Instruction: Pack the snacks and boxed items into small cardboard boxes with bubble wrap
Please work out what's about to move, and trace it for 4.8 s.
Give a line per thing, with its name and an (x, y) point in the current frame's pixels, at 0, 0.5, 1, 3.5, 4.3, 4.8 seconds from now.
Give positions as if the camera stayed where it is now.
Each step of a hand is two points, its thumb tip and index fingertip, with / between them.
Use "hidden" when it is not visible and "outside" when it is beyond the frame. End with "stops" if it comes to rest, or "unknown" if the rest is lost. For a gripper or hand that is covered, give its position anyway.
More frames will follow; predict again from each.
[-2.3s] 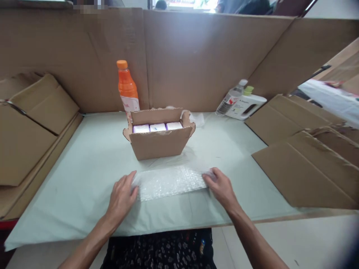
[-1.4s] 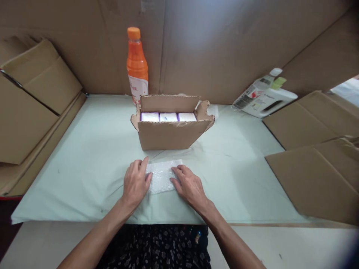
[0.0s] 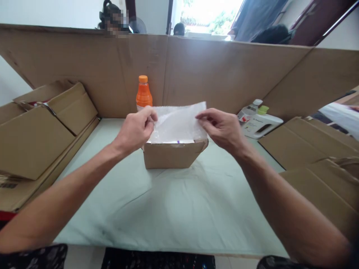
bubble wrap sheet: (177, 123) (171, 144) (89, 113) stops
cardboard box of red snack packets: (328, 191) (328, 191) (328, 191) outside (212, 181) (155, 171)
left hand: (148, 125)/(154, 125) (154, 134)/(155, 133) (143, 141)/(141, 132) (161, 191)/(161, 180) (181, 198)/(173, 187) unknown
right hand: (203, 122)/(195, 122) (193, 138)/(187, 139) (212, 140)/(207, 137) outside (254, 187)/(233, 178) (185, 149)/(182, 146)

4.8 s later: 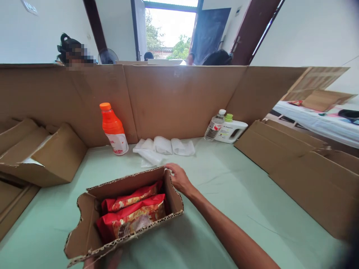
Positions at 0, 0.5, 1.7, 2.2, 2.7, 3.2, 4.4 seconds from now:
cardboard box of red snack packets: (128, 213) (126, 205) (124, 214) (125, 194) stops
bubble wrap strip: (149, 155) (188, 163) outside outside outside outside outside
right hand: (163, 173)/(160, 169) (203, 161)/(202, 166) (168, 219)/(165, 202) (192, 208)/(184, 192) (193, 227)/(188, 227) (164, 219)/(168, 223) outside

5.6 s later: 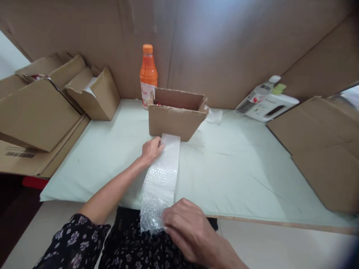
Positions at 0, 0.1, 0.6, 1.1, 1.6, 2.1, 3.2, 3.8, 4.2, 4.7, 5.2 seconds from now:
cardboard box of red snack packets: (177, 116) (177, 116) (177, 116) (177, 116) (177, 116) (177, 116) (177, 116) (174, 138) (172, 139) (176, 139) (211, 132)
bubble wrap strip: (161, 182) (158, 186) (160, 168) (161, 165) (161, 170) (165, 169) (188, 159) (192, 123) (165, 148) (171, 146) hidden
left hand: (162, 146)/(162, 144) (159, 150)/(158, 141) (148, 175)/(150, 164) (148, 189)/(153, 176) (149, 190)/(155, 182) (158, 180)/(162, 171) (168, 140)/(167, 122) (148, 153)/(159, 153) (149, 150)/(159, 150) (141, 152)/(134, 135) (167, 147)/(163, 133)
right hand: (167, 230)/(163, 235) (163, 226)/(161, 230) (166, 171)/(165, 165) (162, 190)/(157, 189) (163, 193)/(159, 188) (168, 187)/(163, 181) (190, 164)/(187, 165) (196, 127)/(194, 126) (174, 149)/(177, 151) (213, 136)/(209, 135) unknown

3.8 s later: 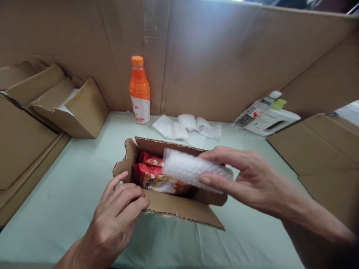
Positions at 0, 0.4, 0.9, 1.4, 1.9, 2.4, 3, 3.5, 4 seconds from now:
cardboard box of red snack packets: (168, 183) (167, 179) (171, 173) (217, 164) (64, 160) (59, 148) (78, 153) stops
bubble wrap strip: (194, 170) (157, 182) (165, 185) hidden hidden hidden hidden hidden hidden
left hand: (133, 201)/(148, 203) (134, 196)/(148, 199) (124, 193)/(114, 173) (159, 183)/(154, 161) (36, 209)/(25, 198) (54, 190)/(40, 182) (103, 235)/(134, 197) unknown
right hand: (199, 173)/(195, 165) (169, 184)/(173, 185) (220, 177)/(214, 171) unknown

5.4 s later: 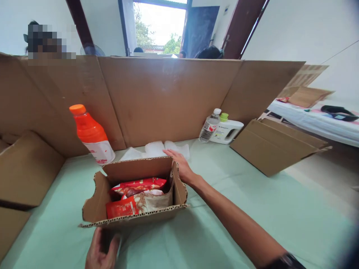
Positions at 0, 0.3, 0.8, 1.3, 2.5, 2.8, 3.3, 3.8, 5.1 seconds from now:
cardboard box of red and beige snack packets: (136, 194) (135, 195) (134, 191) (135, 184) (140, 178) stops
long bubble wrap strip: hidden (185, 138) (219, 268) (219, 268) outside outside outside outside outside
left hand: (116, 231)/(110, 223) (116, 231)/(110, 223) (115, 232)/(108, 215) (118, 213)/(113, 201) outside outside outside outside outside
right hand: (166, 166)/(161, 165) (187, 137)/(185, 131) (214, 214)/(208, 199) (181, 202)/(171, 189) (161, 253)/(157, 244) outside/(175, 251) outside outside outside

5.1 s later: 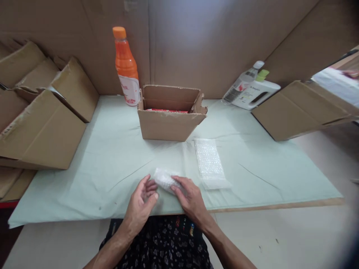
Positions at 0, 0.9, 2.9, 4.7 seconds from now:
cardboard box of red and beige snack packets: (170, 114) (174, 120) (101, 102) (139, 103)
long bubble wrap strip: (167, 180) (192, 104) hidden hidden
left hand: (157, 189)/(151, 175) (153, 130)/(162, 127) (114, 135)/(99, 125) unknown
right hand: (171, 187)/(167, 180) (199, 93)/(195, 91) (118, 112)/(122, 106) (232, 85)/(241, 75)

